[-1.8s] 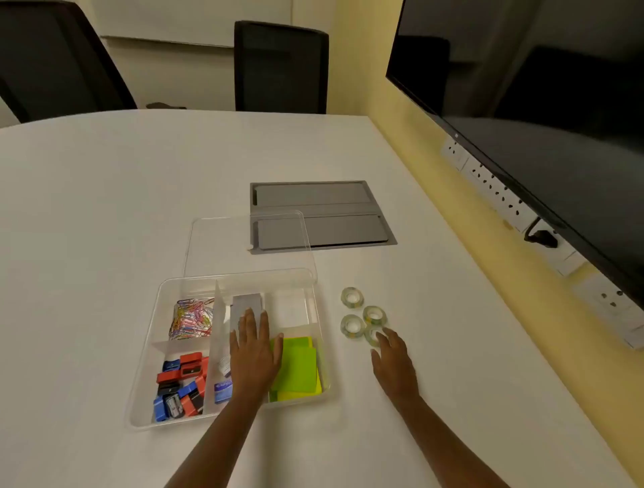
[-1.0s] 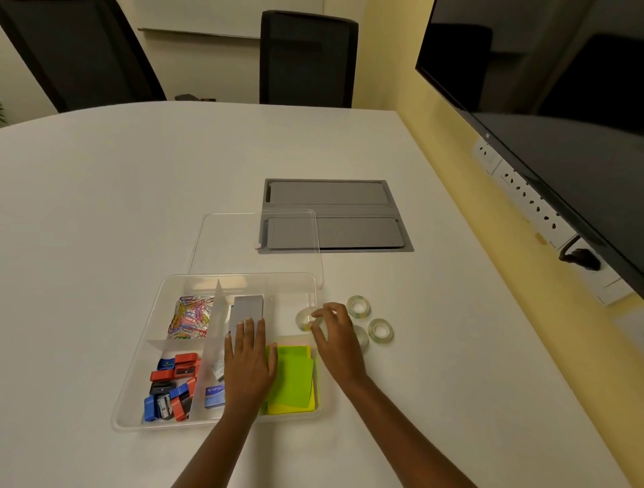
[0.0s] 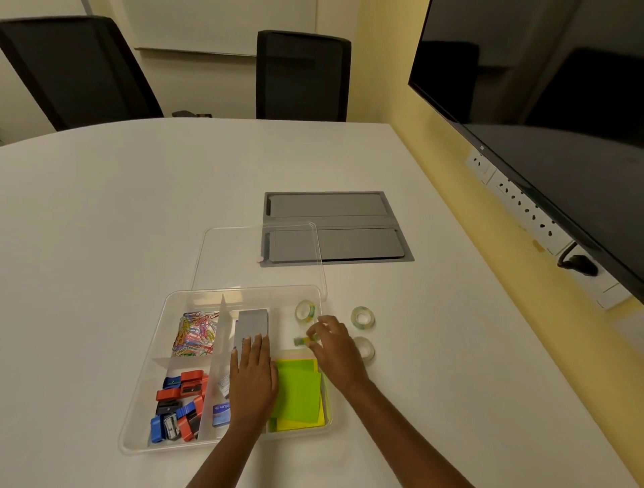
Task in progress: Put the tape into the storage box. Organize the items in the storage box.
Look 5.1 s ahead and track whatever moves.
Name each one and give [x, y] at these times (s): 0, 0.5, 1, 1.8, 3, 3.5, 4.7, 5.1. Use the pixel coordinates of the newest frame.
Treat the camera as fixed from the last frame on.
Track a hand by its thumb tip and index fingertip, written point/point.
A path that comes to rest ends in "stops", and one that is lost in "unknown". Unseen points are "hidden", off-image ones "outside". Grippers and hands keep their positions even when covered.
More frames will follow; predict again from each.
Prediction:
clear tape roll: [304, 340] [288, 341] [288, 341] [288, 341] [288, 341] [288, 341] [288, 341] hidden
clear tape roll: [364, 349] [361, 351] [305, 333] [302, 339] [302, 339] [302, 339] hidden hidden
clear tape roll: [362, 318] [362, 318] [362, 318] [360, 315] [299, 314] stops
clear compartment storage box: [232, 366] [232, 366] [232, 366] [232, 366] [232, 366] [232, 366] [246, 364] [247, 363]
left hand: [270, 358]/[262, 333] [269, 359]/[263, 333] [268, 357]/[261, 332] [269, 360]/[264, 335] [268, 355]/[262, 331] [217, 343]/[207, 325] [169, 356]/[168, 346] [168, 355]/[169, 347]
right hand: [309, 337]/[311, 328] [360, 363]/[363, 348] [307, 339]/[307, 328] [354, 327]/[353, 310] [308, 323]/[296, 313] [312, 330]/[302, 322] [290, 346]/[291, 339] [282, 335]/[300, 322]

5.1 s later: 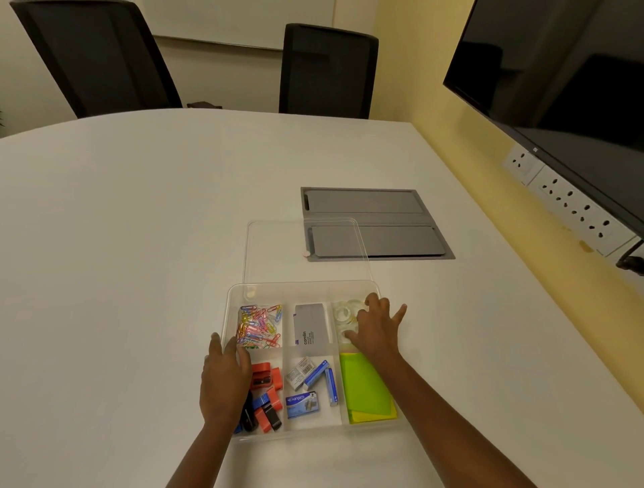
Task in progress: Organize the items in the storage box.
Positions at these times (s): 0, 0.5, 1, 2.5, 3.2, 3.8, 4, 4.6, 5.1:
clear tape roll: [356, 309] [356, 309] [341, 312] stops
left hand: [239, 347]/[234, 339] [240, 347]/[235, 339] [240, 345]/[219, 321] [241, 346]/[218, 327] [239, 347]/[218, 328] [239, 347]/[219, 328] [239, 347]/[219, 328] [241, 342]/[218, 322] [234, 266]/[235, 274]
right hand: [344, 329]/[358, 317] [368, 327]/[369, 311] [336, 319]/[344, 297] [341, 325]/[356, 302] [341, 319]/[345, 297] [348, 318]/[339, 292] [373, 321]/[358, 301] [382, 318]/[358, 301] [380, 275]/[375, 272]

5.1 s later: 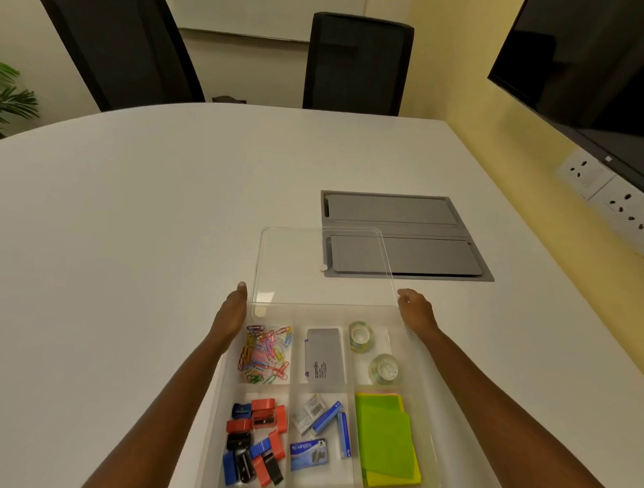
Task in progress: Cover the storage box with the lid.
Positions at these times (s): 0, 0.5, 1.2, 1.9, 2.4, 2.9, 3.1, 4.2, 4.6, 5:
clear plastic lid: [324, 269] [325, 266] [307, 222] [313, 345] [323, 376] [323, 381] [322, 383] [323, 394] stops
left hand: [241, 283]/[243, 289] [237, 260]/[246, 275] [190, 245]/[229, 244] [201, 350]/[217, 338] [219, 385]/[221, 354] [223, 395]/[209, 360] [221, 403]/[211, 372] [213, 437]/[223, 423] [205, 451]/[207, 447] [206, 455]/[210, 448]
right hand: [406, 300]/[401, 294] [408, 297]/[400, 295] [418, 244]/[409, 237] [427, 329]/[421, 315] [424, 377]/[423, 357] [422, 372]/[418, 344] [423, 378]/[417, 351] [428, 471]/[430, 483] [416, 454]/[424, 408] [402, 443]/[405, 400]

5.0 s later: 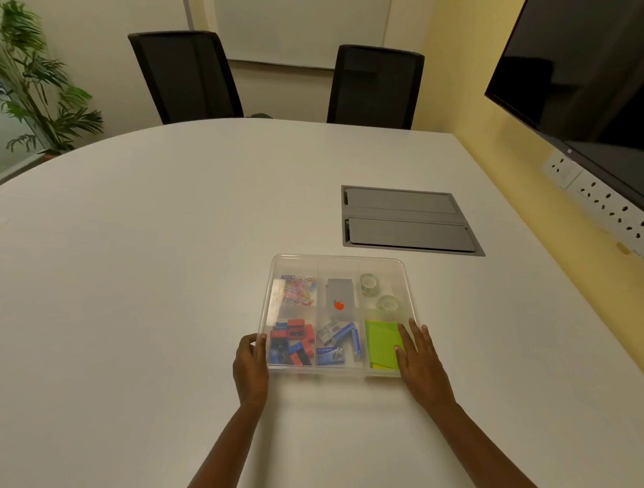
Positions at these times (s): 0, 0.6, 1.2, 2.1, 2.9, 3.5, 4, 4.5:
left hand: [260, 337]/[261, 339] [284, 336]/[262, 314] [284, 311]/[270, 289] [302, 267]/[282, 264] [302, 275]/[282, 254] [285, 301]/[271, 278] [310, 291]/[292, 277] [345, 328]/[329, 301]
right hand: [397, 344]/[401, 317] [327, 373]/[334, 353] [349, 319]/[356, 299] [377, 281]/[384, 267] [376, 275]/[394, 257] [396, 305]/[410, 284] [379, 301]/[391, 279] [353, 322]/[368, 299]

